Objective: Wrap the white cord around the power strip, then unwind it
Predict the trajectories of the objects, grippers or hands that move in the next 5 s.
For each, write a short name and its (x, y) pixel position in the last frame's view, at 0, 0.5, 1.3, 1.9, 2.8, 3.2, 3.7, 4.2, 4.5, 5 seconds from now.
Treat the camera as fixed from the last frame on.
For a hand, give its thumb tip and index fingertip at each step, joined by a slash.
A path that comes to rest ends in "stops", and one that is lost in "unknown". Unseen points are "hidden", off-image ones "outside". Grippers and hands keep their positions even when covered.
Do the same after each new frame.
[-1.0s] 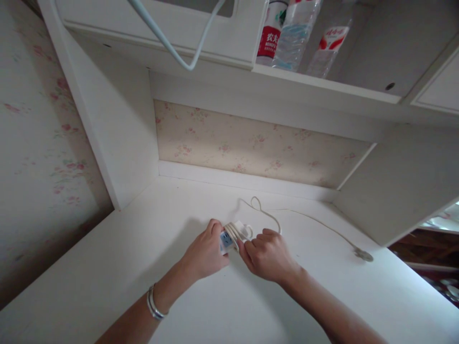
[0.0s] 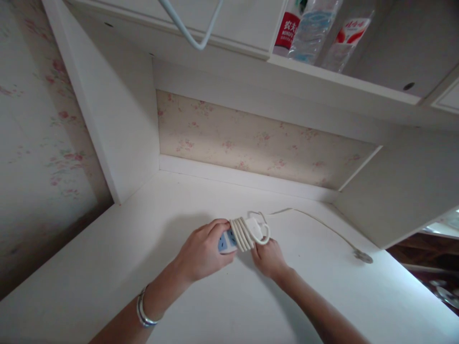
white power strip with cord: (238, 236) (238, 238) (251, 267) (251, 258) (253, 261) (249, 257) (239, 236) (239, 244) stops
left hand: (230, 249)/(234, 229) (230, 248)/(232, 237) (234, 266)/(242, 255) (235, 264)/(243, 255) (238, 263)/(244, 252) (236, 264)/(243, 249) (230, 243)/(232, 235) (225, 248)/(231, 239) (229, 258)/(233, 239) (224, 260)/(236, 241)

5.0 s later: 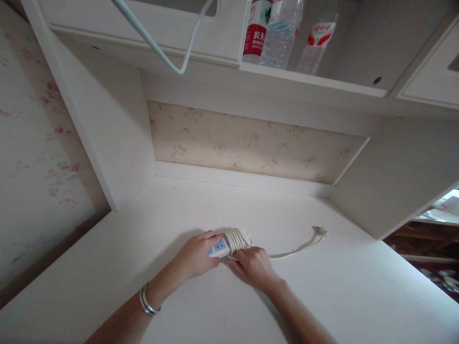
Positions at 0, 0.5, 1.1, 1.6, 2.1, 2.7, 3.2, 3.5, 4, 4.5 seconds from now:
white power strip with cord: (229, 244) (238, 263) (239, 262) (221, 219) (224, 237) (239, 266) (226, 229) (224, 225) (223, 228) (228, 234)
left hand: (216, 258)/(227, 239) (222, 275)/(237, 255) (221, 276)/(235, 250) (213, 235)/(215, 214) (214, 249)/(222, 238) (223, 279)/(235, 258) (219, 244)/(221, 223) (219, 237)/(219, 218) (218, 241)/(221, 225) (223, 247)/(228, 239)
right hand: (232, 259)/(239, 264) (233, 224)/(240, 235) (236, 215)/(236, 230) (234, 237)/(239, 246) (235, 219)/(243, 228) (230, 209)/(234, 223) unknown

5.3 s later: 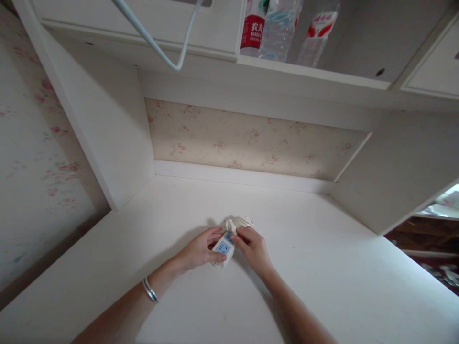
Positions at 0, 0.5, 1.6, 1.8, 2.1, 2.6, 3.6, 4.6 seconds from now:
white power strip with cord: (228, 239) (232, 237) (232, 239) (231, 239) (234, 240) (227, 239) (270, 214) (302, 211)
left hand: (227, 260)/(226, 231) (233, 256)/(229, 247) (230, 254)/(234, 251) (230, 255)/(233, 257) (233, 265)/(236, 262) (225, 296)/(231, 279) (217, 243)/(215, 252) (219, 247)/(212, 260)
right hand: (233, 236)/(232, 237) (235, 237)/(230, 232) (238, 238)/(233, 230) (237, 240)/(232, 231) (242, 245)/(237, 234) (236, 254)/(234, 237) (274, 223)/(278, 216) (300, 217)/(314, 209)

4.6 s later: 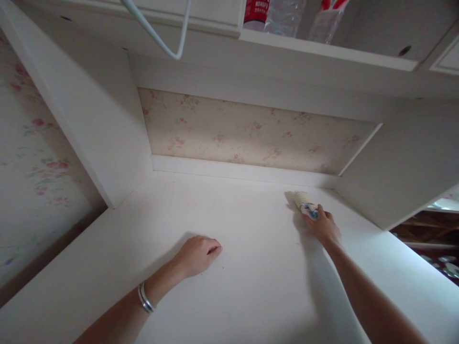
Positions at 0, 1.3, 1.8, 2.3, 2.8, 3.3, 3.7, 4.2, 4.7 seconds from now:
right hand: (305, 213)/(319, 204) (305, 217)/(317, 206) (226, 234)/(225, 239) (225, 239)/(223, 243) stops

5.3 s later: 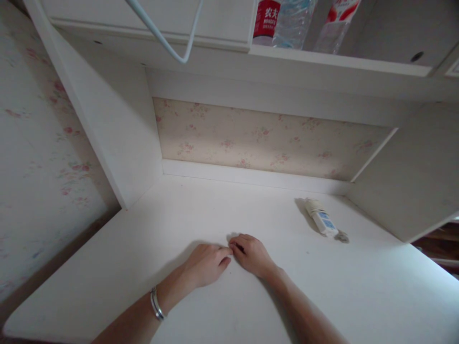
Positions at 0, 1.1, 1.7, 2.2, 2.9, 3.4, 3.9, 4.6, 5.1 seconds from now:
right hand: (234, 245)/(231, 249) (235, 245)/(231, 249) (234, 251)/(232, 250) (235, 248)/(232, 248) (235, 246)/(232, 249) (234, 246)/(232, 249) (235, 246)/(232, 249) (235, 246)/(232, 249) (281, 208)/(278, 205)

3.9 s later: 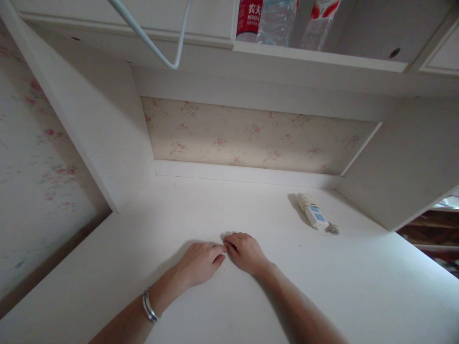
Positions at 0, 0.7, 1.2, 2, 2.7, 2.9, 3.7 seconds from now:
white power strip with cord: (313, 211) (313, 211) (313, 211) (265, 214) (214, 217) (202, 220) (212, 218)
left hand: (223, 256)/(225, 257) (224, 255)/(225, 257) (223, 256)/(223, 260) (222, 254)/(225, 257) (221, 231)/(222, 222) (215, 233)/(214, 222) (208, 224)/(213, 222)
right hand: (228, 243)/(226, 247) (228, 243)/(226, 246) (273, 204)/(271, 201) unknown

